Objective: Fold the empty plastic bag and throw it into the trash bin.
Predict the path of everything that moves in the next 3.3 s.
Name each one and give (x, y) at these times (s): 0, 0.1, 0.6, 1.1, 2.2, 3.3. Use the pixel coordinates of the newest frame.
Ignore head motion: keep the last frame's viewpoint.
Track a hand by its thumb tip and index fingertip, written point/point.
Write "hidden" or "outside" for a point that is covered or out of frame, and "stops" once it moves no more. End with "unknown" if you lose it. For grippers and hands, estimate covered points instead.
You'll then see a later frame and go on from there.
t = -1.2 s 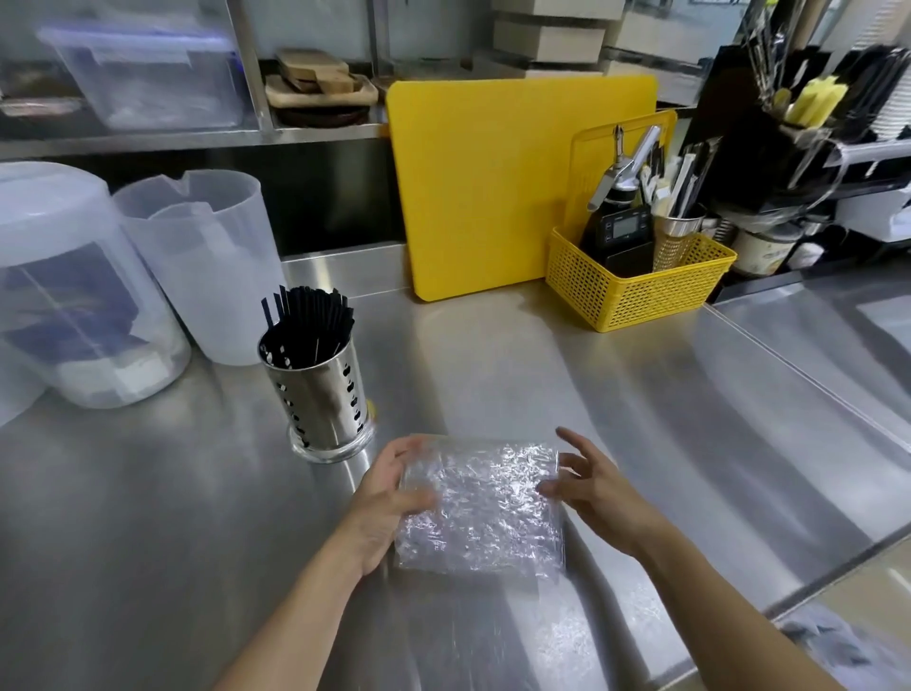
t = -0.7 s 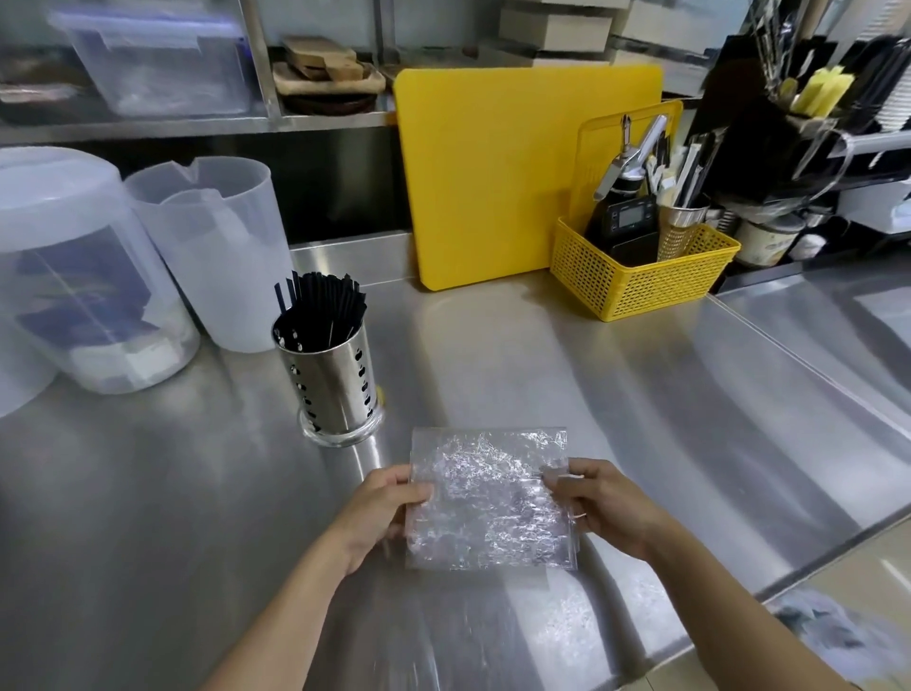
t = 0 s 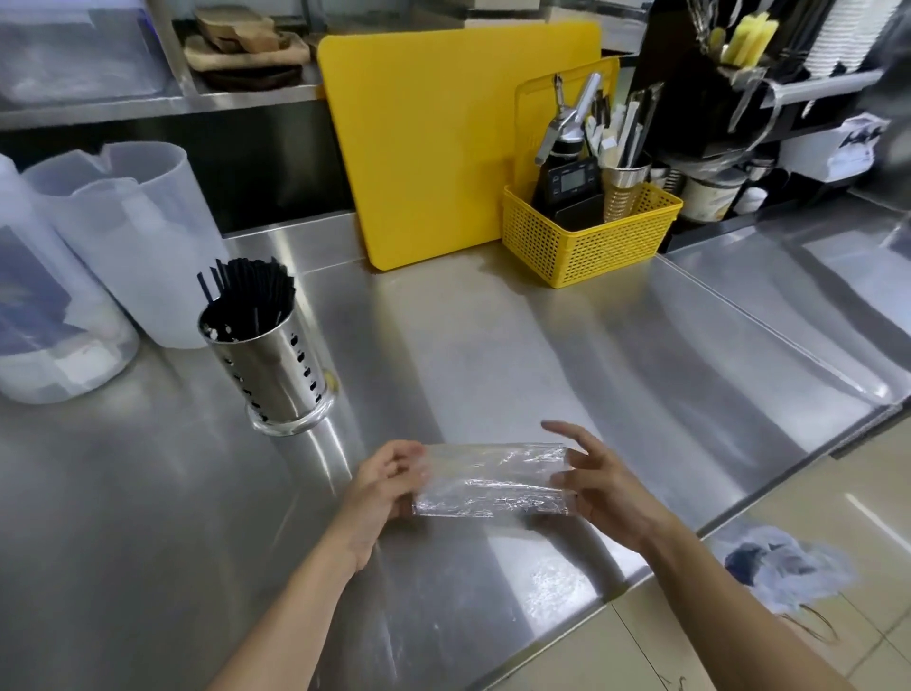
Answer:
clear plastic bag: (494, 480) (513, 465) (744, 437) outside (863, 520) (757, 561)
left hand: (434, 476)/(432, 456) (464, 477)/(442, 433) (687, 443)/(675, 442) (873, 455)/(852, 452) (842, 522)/(831, 520) (759, 562)/(736, 557)
right hand: (549, 485)/(538, 439) (572, 478)/(564, 435) (807, 436)/(818, 446) outside (899, 521)/outside (777, 559)/(767, 552)

